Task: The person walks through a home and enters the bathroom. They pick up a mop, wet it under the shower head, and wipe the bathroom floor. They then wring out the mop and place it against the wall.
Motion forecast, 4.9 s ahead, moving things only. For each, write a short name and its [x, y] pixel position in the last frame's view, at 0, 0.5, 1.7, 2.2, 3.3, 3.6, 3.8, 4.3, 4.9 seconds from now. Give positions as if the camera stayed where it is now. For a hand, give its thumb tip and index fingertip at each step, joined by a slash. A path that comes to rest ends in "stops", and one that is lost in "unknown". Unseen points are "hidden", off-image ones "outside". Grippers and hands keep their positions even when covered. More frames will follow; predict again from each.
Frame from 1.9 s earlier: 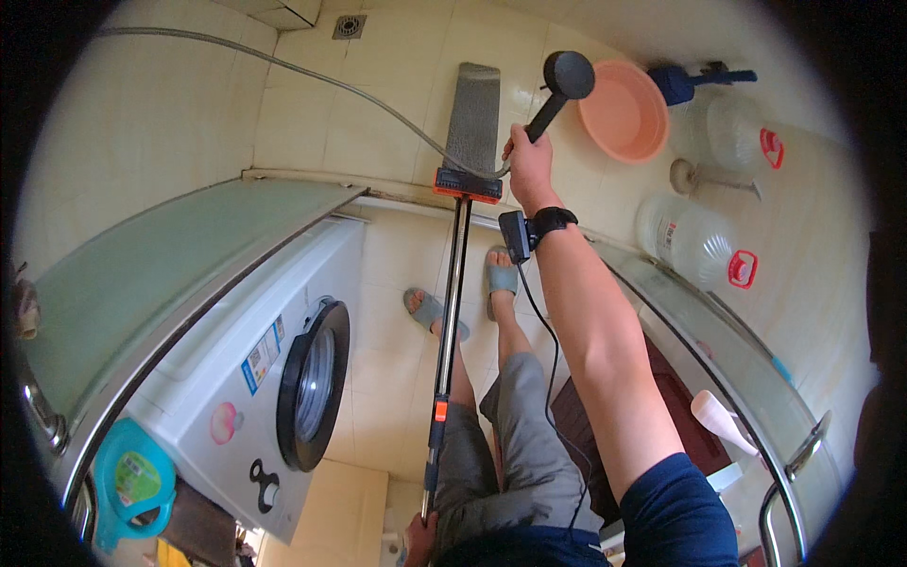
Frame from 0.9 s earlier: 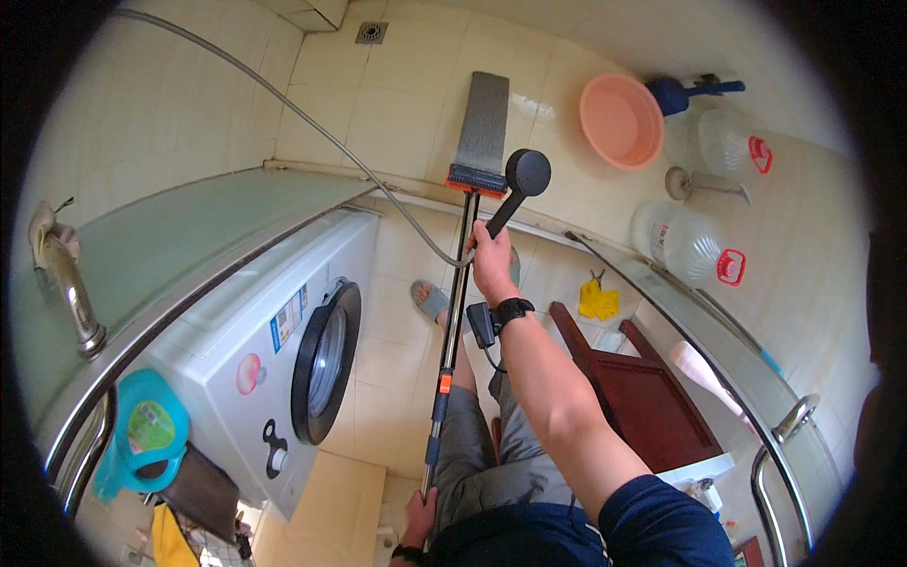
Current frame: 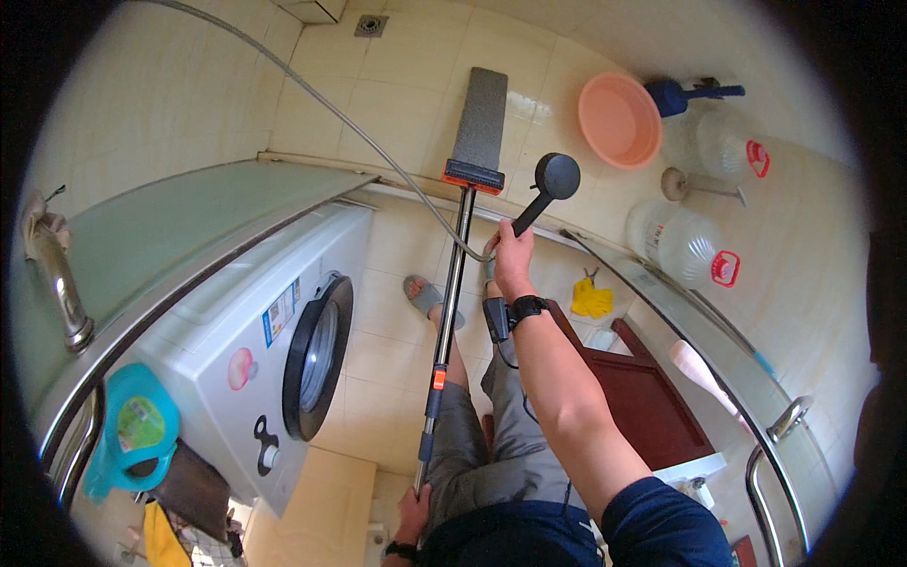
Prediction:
black handheld shower head: [547, 194] [530, 186] [530, 169] [549, 163] [555, 152] [538, 139] [552, 143] [543, 134] [547, 128]
right hand: [502, 219]/[504, 226] [489, 218]/[492, 224] [488, 202]/[490, 206] [506, 189]/[506, 197] [510, 176]/[512, 183] [496, 172]/[498, 178] [505, 168]/[507, 174] [495, 162]/[498, 169] [500, 157]/[502, 164]

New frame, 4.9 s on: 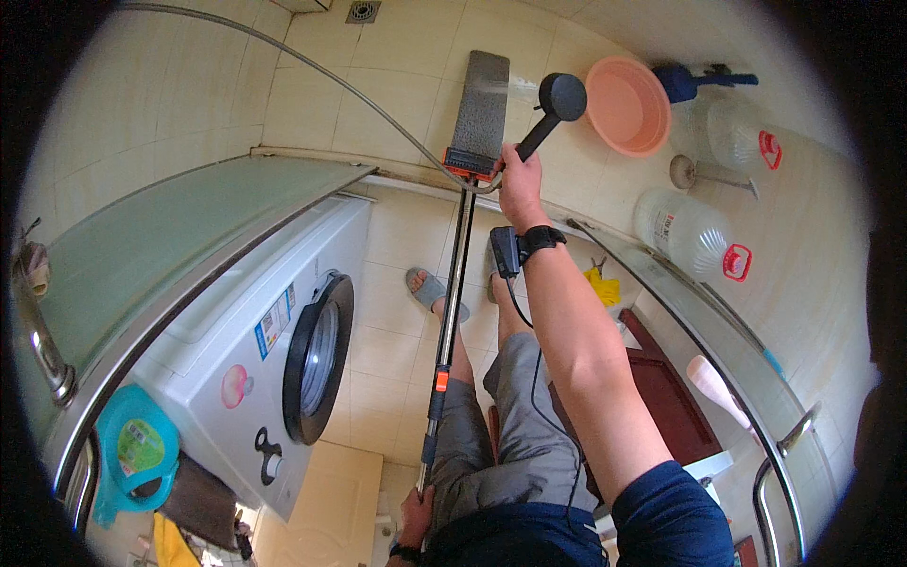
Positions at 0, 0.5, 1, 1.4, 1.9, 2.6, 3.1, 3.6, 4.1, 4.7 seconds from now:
flat mop with grey pad and orange trim: [453, 301] [453, 300] [453, 302] [453, 301] [452, 301] [452, 302] [452, 302] [452, 302] [452, 295] [428, 272]
black handheld shower head: [553, 115] [566, 116] [558, 106] [568, 104] [580, 103] [571, 92] [567, 92] [587, 104] [553, 162] [634, 201]
left hand: [432, 488]/[423, 498] [433, 488]/[424, 498] [433, 488]/[424, 498] [433, 488]/[425, 498] [433, 489]/[423, 498] [433, 489]/[424, 496] [434, 489]/[426, 496] [434, 488]/[426, 497] [435, 487]/[426, 497] [390, 483]/[379, 483]
right hand: [503, 146]/[506, 153] [514, 143]/[519, 148] [507, 134]/[510, 140] [516, 132]/[520, 138] [528, 129]/[532, 135] [518, 122]/[522, 128] [517, 124]/[522, 131] [532, 130]/[535, 137] [501, 196]/[501, 203] [535, 214]/[542, 218]

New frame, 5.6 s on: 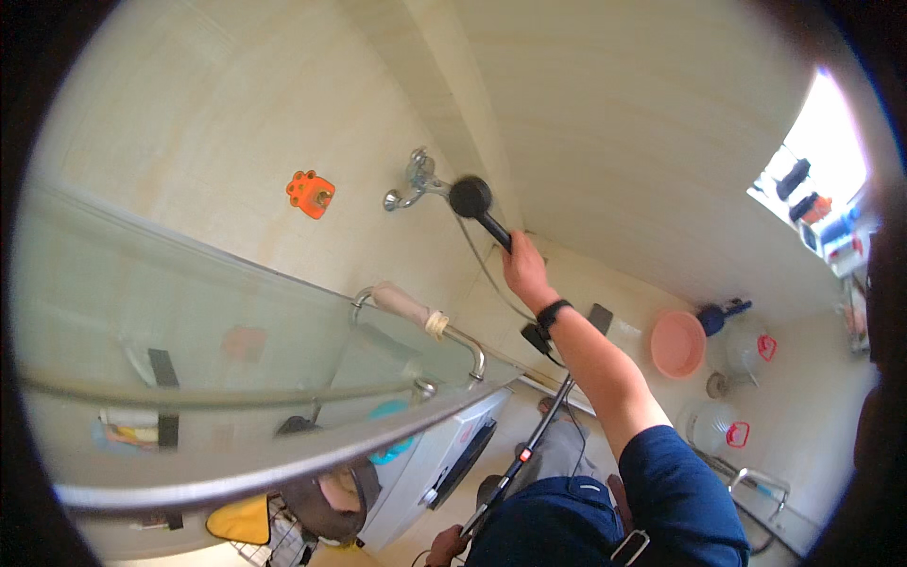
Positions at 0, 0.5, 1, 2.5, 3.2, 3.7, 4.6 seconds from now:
flat mop with grey pad and orange trim: [547, 420] [545, 430] [549, 425] [509, 447] [487, 483] [493, 497] [508, 489]
black handheld shower head: [480, 211] [397, 133] [411, 146] [416, 161] stops
left hand: [472, 536]/[462, 535] [478, 538]/[470, 535] [487, 531]/[479, 526] [462, 500]/[463, 500] [489, 492]/[484, 488] [491, 501]/[493, 503] outside
right hand: [506, 250]/[511, 237] [417, 173]/[425, 163] [401, 182]/[415, 162] [558, 384]/[569, 400] outside/[394, 563] [457, 505]/[475, 500] [487, 497]/[480, 505]

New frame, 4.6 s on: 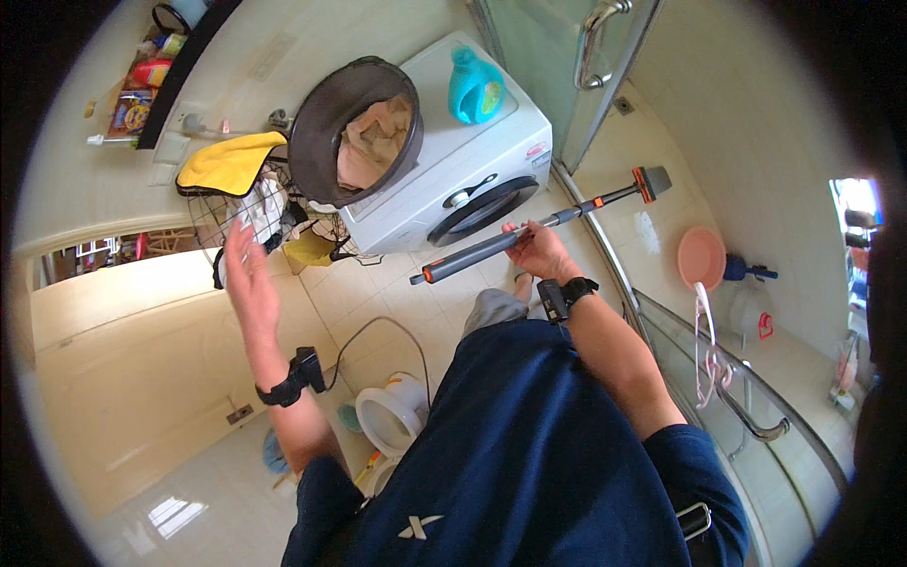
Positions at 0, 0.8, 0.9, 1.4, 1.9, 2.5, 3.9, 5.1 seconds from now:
flat mop with grey pad and orange trim: [556, 220] [688, 299] [691, 306] [670, 298] [665, 268] [656, 292] [656, 272] [658, 267]
left hand: [250, 242]/[239, 223] [648, 255]/[642, 275] [658, 260]/[650, 279] [670, 278]/[665, 261] [667, 255]/[660, 251] [663, 272]/[658, 276] [653, 230]/[652, 231] [651, 245]/[651, 251]
right hand: [529, 219]/[518, 224] [681, 354]/[671, 354] [677, 369]/[668, 370] [657, 402]/[649, 389] [637, 377]/[629, 365] [652, 337]/[643, 337] [612, 481]/[595, 472] [643, 394]/[635, 401]

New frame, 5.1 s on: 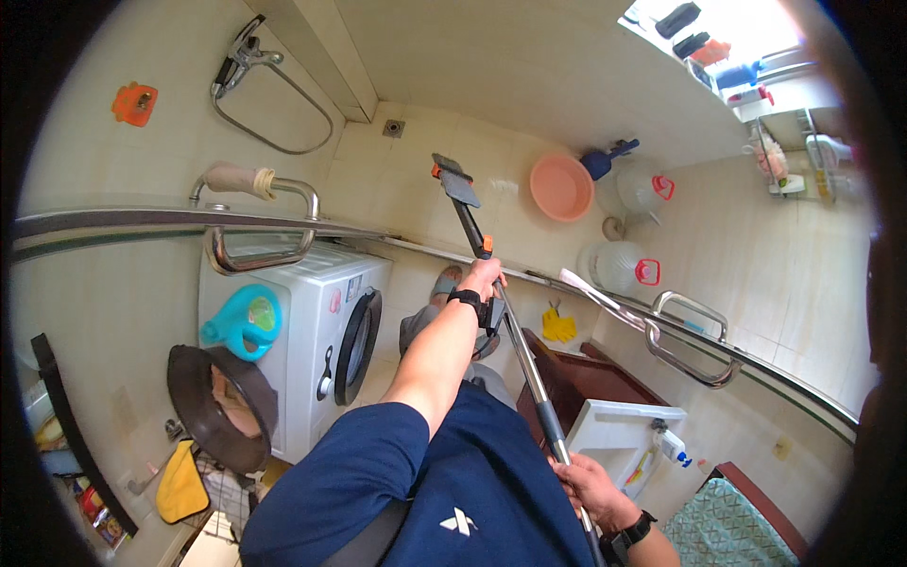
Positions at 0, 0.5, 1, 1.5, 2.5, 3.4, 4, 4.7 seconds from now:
flat mop with grey pad and orange trim: [507, 309] [510, 330] [511, 352] [511, 358] [504, 347] [496, 353] [490, 356] [496, 375]
left hand: [498, 264]/[501, 270] [501, 282]/[500, 285] [506, 300]/[504, 303] [501, 294]/[499, 296] [463, 213]/[456, 213] [459, 226]/[454, 226] [457, 233]/[452, 234] [472, 276]/[469, 278]
right hand: [556, 464]/[554, 471] [533, 408]/[540, 419] [519, 392]/[528, 400] [525, 411]/[526, 407] [566, 552]/[564, 541] [549, 543]/[548, 530] [541, 545]/[540, 532] [527, 468]/[528, 462]

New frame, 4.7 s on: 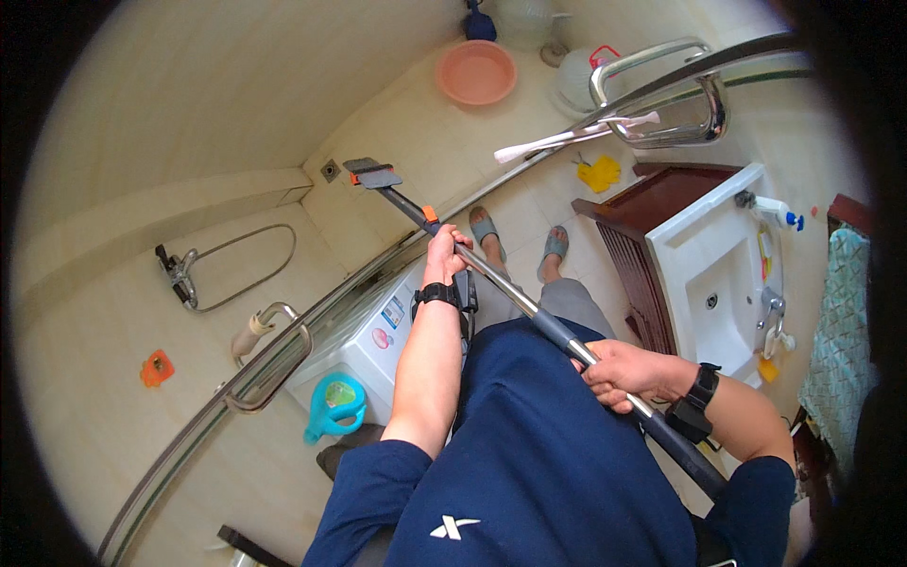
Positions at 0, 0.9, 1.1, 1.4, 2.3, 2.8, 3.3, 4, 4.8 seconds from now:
flat mop with grey pad and orange trim: [519, 298] [547, 287] [556, 276] [584, 275] [549, 248] [525, 243] [527, 244] [469, 232] [479, 247]
left hand: [453, 225]/[450, 231] [517, 237]/[517, 241] [530, 230]/[531, 234] [562, 225]/[562, 231] [504, 183]/[504, 188] [469, 173]/[468, 175] [484, 181]/[485, 187] [430, 364]/[440, 304] [447, 447]/[424, 444]
right hand: [583, 380]/[581, 372] [569, 333]/[567, 328] [580, 323]/[578, 319] [625, 341]/[621, 331] [686, 454]/[675, 433] [687, 475]/[670, 451] [637, 387]/[620, 369] [599, 366]/[591, 356] [573, 336]/[561, 330]

